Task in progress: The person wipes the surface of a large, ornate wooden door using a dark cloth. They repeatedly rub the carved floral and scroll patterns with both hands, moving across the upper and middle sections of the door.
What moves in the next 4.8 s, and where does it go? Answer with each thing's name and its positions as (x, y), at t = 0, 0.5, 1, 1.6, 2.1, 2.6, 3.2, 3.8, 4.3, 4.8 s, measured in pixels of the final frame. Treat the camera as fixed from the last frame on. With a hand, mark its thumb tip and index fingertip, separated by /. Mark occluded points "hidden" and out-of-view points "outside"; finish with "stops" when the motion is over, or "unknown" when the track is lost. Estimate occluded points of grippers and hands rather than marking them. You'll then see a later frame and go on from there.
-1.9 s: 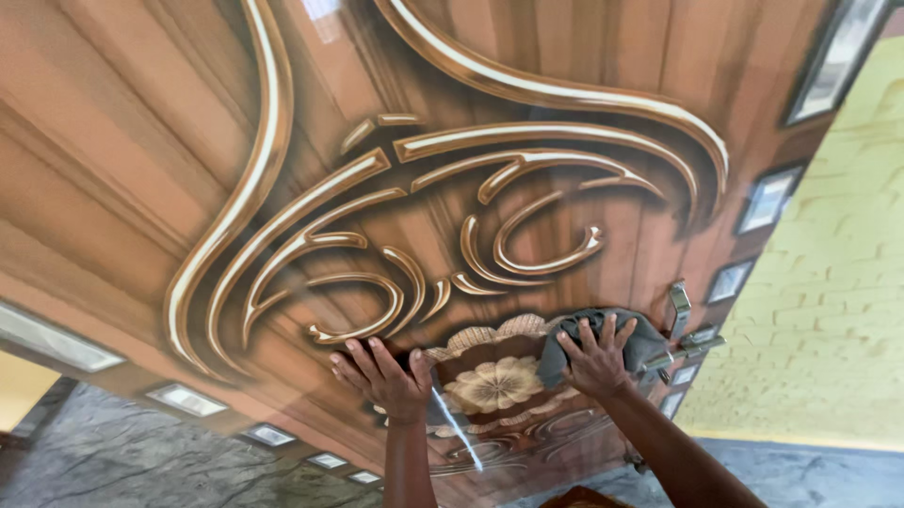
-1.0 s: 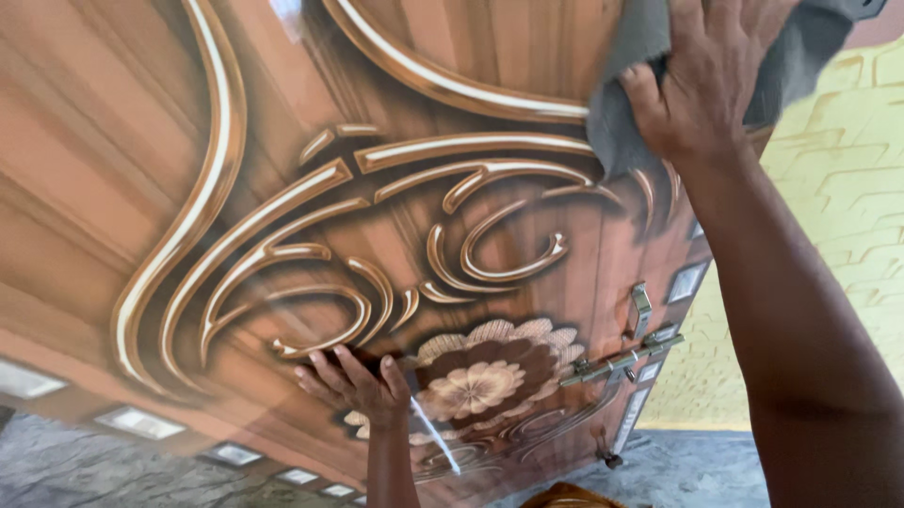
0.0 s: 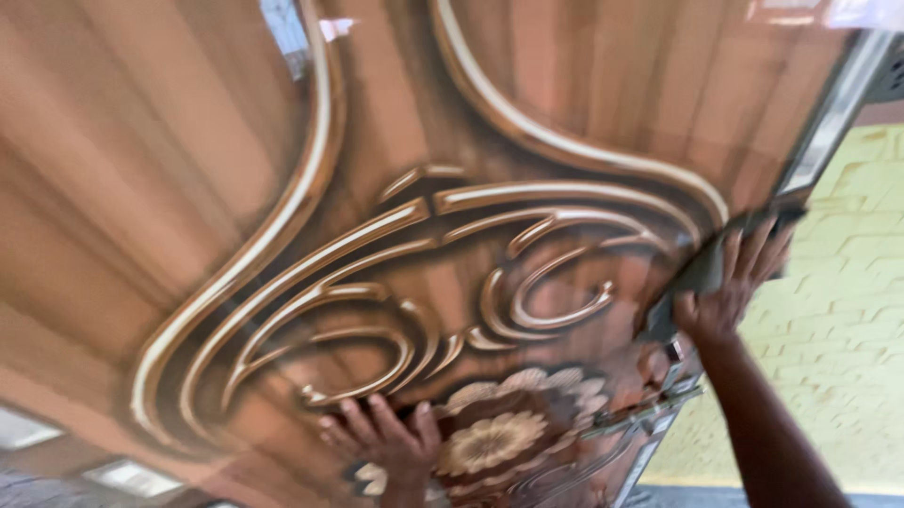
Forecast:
dark grey cloth: (718, 268) (568, 187) (480, 336) (485, 387) (494, 324) (418, 249) (408, 382) (434, 396) (320, 330) (224, 437)
left hand: (422, 406)/(371, 395) (428, 414)/(377, 404) (474, 470)/(459, 441) (511, 398)/(478, 361) (559, 330)/(507, 286) (464, 224)/(385, 193) (452, 366)/(391, 347) (470, 392)/(422, 367) (358, 310)/(267, 296) (239, 404)/(120, 473)
right hand: (688, 275)/(733, 224) (481, 228)/(514, 120) (416, 380)/(422, 315) (542, 386)/(546, 350) (589, 300)/(615, 247) (592, 303)/(624, 255) (592, 314)/(622, 267) (589, 307)/(618, 261) (585, 303)/(575, 275) (591, 297)/(582, 269)

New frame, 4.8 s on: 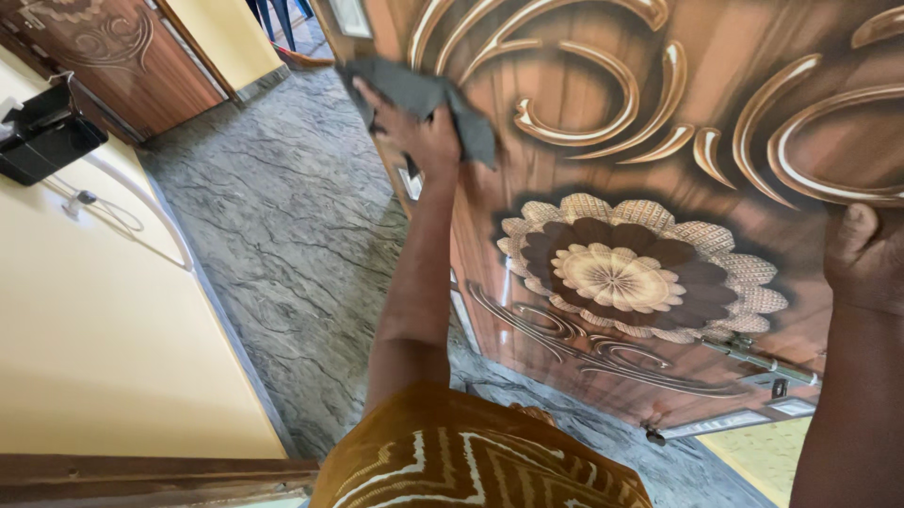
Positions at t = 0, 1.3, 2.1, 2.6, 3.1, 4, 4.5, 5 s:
dark grey cloth: (421, 110) (578, 19) (559, 242) (541, 150) (567, 193) (603, 250) (648, 165) outside
left hand: (442, 94)/(355, 80) outside (592, 255)/(568, 211) (595, 156)/(525, 106) unknown
right hand: (853, 201)/(873, 168) (862, 211)/outside (869, 208)/outside (875, 211)/outside (886, 211)/outside (888, 221)/outside outside outside

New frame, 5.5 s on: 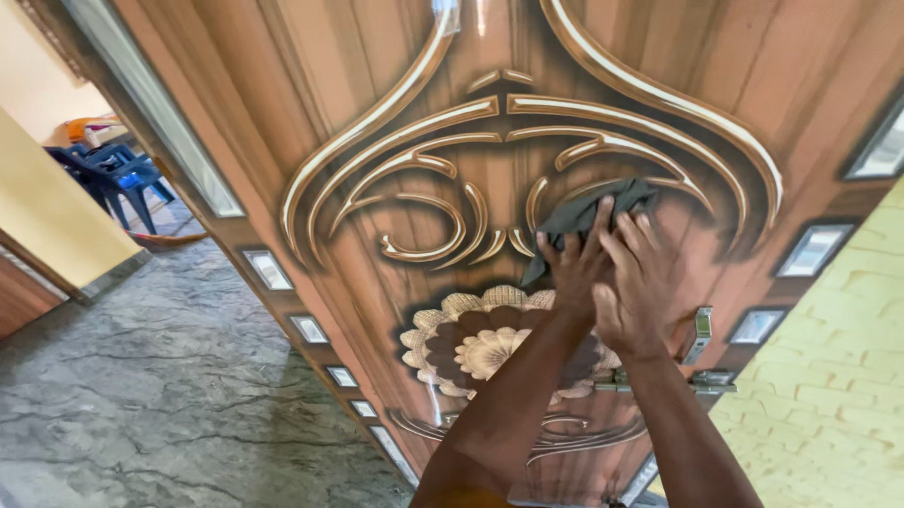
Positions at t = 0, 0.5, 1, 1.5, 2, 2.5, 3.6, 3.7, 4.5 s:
dark grey cloth: (586, 223) (582, 251) (421, 219) (516, 157) (718, 153) (757, 223) (465, 320) (499, 312) (769, 286)
left hand: (638, 255)/(630, 209) (429, 275)/(403, 244) (403, 284)/(372, 252) (398, 280)/(365, 253) (395, 276)/(360, 247) (396, 275)/(362, 247) (385, 279)/(367, 249) stops
right hand: (603, 285)/(616, 238) (528, 256)/(573, 203) (366, 245)/(353, 190) (450, 185)/(467, 119) (676, 160)/(750, 103) (739, 217)/(815, 196) (424, 324)/(425, 290) (456, 322)/(462, 285) (787, 269)/(829, 282)

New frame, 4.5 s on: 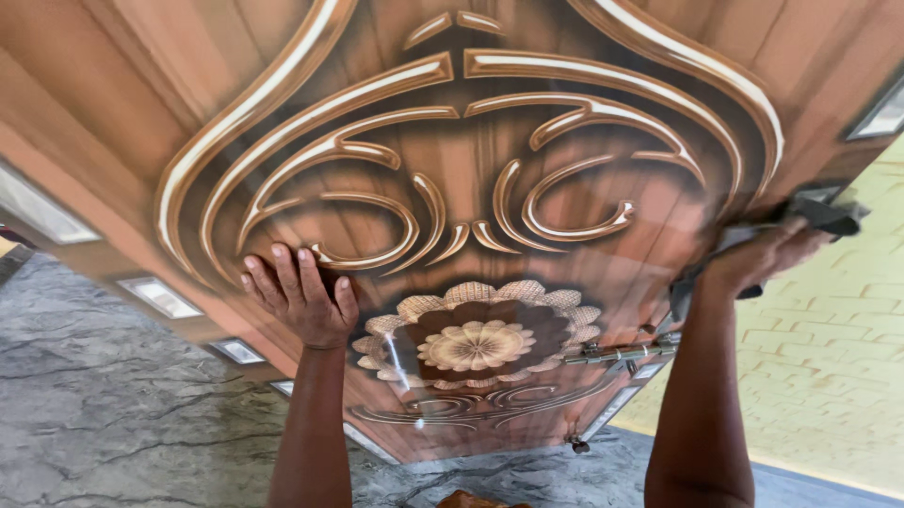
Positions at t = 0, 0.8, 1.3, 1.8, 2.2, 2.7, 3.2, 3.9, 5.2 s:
dark grey cloth: (770, 237) (564, 259) (411, 320) (473, 302) (634, 281) (510, 293) (439, 319) (741, 242) (416, 280)
left hand: (340, 279)/(304, 249) (338, 280)/(305, 251) (337, 282)/(303, 258) (338, 287)/(307, 261) (347, 288)/(323, 256) (342, 295)/(330, 261) (352, 293)/(333, 260) (317, 278)/(290, 252) (443, 346)/(429, 295)
right hand: (796, 221)/(831, 228) (522, 261)/(587, 225) (372, 338)/(376, 300) (437, 316)/(464, 272) (613, 275)/(668, 276) (487, 289)/(548, 287) (393, 328)/(389, 300) (713, 242)/(770, 251) (435, 314)/(426, 257)

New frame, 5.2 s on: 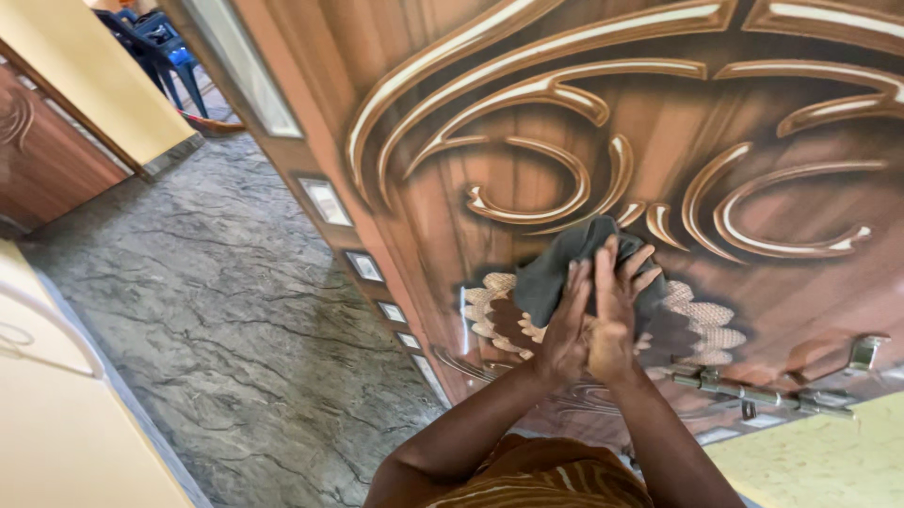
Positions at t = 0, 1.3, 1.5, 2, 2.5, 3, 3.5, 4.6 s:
dark grey cloth: (582, 271) (368, 249) (383, 269) (440, 300) (339, 186) (394, 67) (576, 194) (385, 227)
left hand: (589, 350)/(589, 291) (409, 238)/(355, 223) (421, 263)/(376, 250) (479, 300)/(442, 282) (402, 179)/(336, 151) (505, 67)/outside (652, 233)/(639, 182) (441, 232)/(393, 202)
right hand: (600, 316)/(601, 250) (693, 306)/(701, 286) (689, 294)/(714, 275) (693, 284)/(748, 264) (693, 291)/(764, 265) (689, 288)/(760, 257) (686, 293)/(760, 263) (686, 296)/(760, 266)

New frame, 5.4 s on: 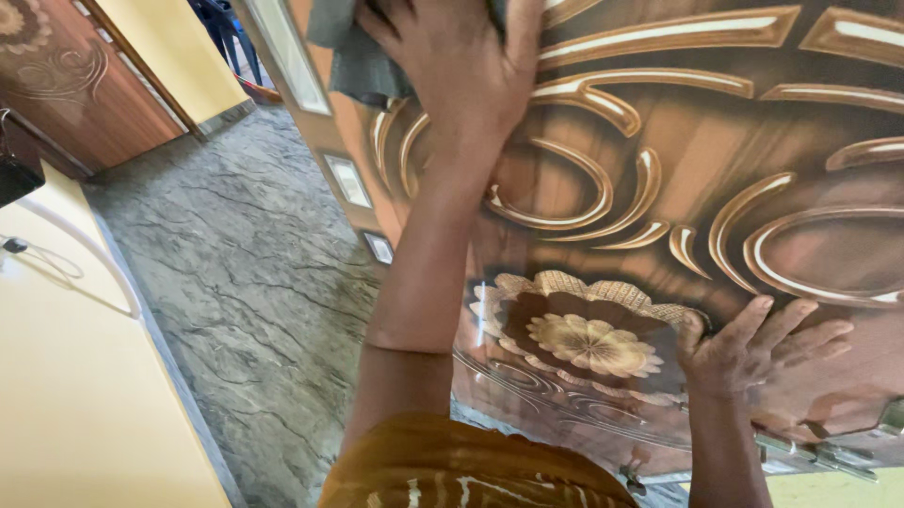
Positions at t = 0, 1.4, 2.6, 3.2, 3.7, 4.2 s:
dark grey cloth: (388, 42) (583, 284) (844, 110) outside outside outside
left hand: outside (612, 324)/(614, 282) (517, 266)/(493, 228) stops
right hand: (689, 315)/(767, 296) (541, 322)/(576, 277) outside outside outside outside

